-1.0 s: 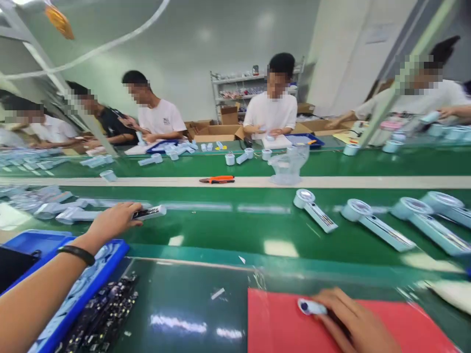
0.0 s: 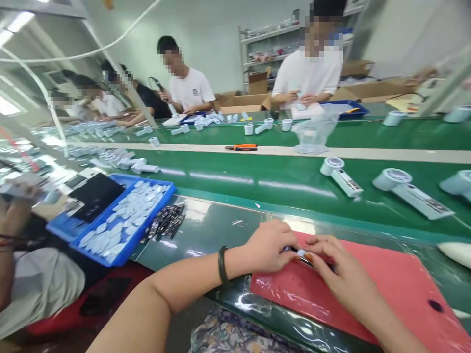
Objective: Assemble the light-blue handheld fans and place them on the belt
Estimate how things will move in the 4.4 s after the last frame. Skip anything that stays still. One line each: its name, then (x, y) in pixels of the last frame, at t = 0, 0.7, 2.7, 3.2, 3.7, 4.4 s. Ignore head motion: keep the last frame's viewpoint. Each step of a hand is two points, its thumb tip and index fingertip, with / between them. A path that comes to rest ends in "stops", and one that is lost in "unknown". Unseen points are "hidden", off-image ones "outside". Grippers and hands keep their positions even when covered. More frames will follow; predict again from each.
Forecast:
light-blue handheld fan: (298, 256) (301, 266) (271, 172) stops
light-blue handheld fan: hidden hidden (155, 167) (165, 162) (311, 252) (296, 252)
light-blue handle cover: (306, 255) (295, 261) (272, 177) stops
light-blue handle cover: hidden hidden hidden hidden (341, 251) (297, 250)
left hand: (296, 253)/(295, 251) (289, 267)/(295, 260) (159, 168)/(161, 162) (177, 165)/(173, 161) (313, 267)/(319, 246) (306, 257)/(311, 253)
right hand: (306, 250)/(301, 253) (297, 271)/(289, 250) unknown

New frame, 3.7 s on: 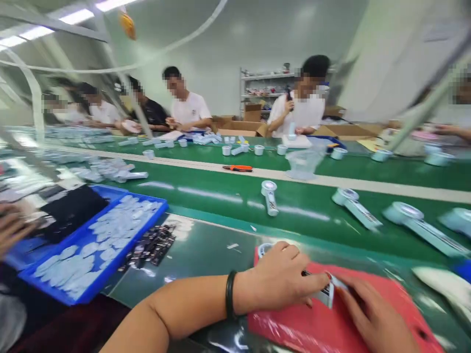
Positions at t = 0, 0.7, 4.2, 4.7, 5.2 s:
light-blue handheld fan: (313, 284) (297, 284) (262, 194) stops
light-blue handheld fan: hidden hidden (150, 178) (213, 195) (319, 295)
light-blue handle cover: (339, 283) (295, 280) (265, 199) stops
left hand: (316, 302)/(321, 277) (309, 290)/(314, 285) (154, 182)/(149, 178) (208, 201)/(212, 197) (306, 295)/(308, 287)
right hand: (338, 289)/(329, 280) (318, 294)/(310, 289) unknown

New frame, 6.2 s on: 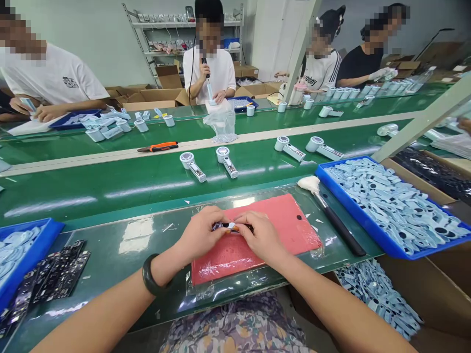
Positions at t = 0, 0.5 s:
light-blue handheld fan: (224, 228) (233, 237)
light-blue handle cover: (231, 226) (238, 233)
left hand: (223, 227)/(230, 227) (227, 240)/(231, 237)
right hand: (236, 224)/(234, 228) (235, 241)/(229, 224)

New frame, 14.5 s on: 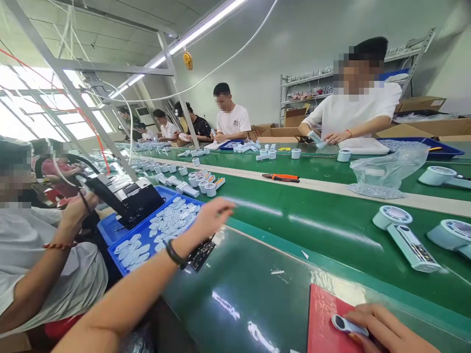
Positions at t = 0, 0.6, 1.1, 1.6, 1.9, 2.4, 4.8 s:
light-blue handheld fan: (187, 189) (232, 218) (286, 253) (360, 345) (363, 350) outside (361, 223)
light-blue handle cover: hidden hidden (368, 296) (356, 329) (359, 340) outside (364, 229)

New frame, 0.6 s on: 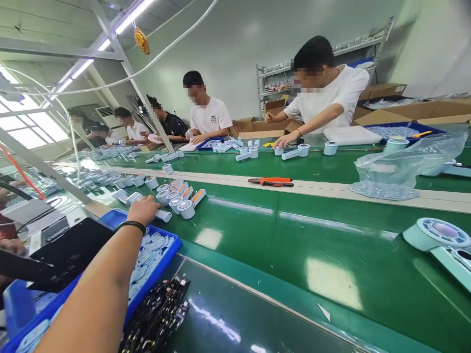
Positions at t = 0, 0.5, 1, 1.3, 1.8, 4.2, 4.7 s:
light-blue handheld fan: (208, 289) outside outside outside outside (377, 236) (377, 236)
light-blue handle cover: hidden (413, 350) outside outside outside (387, 247) (387, 247)

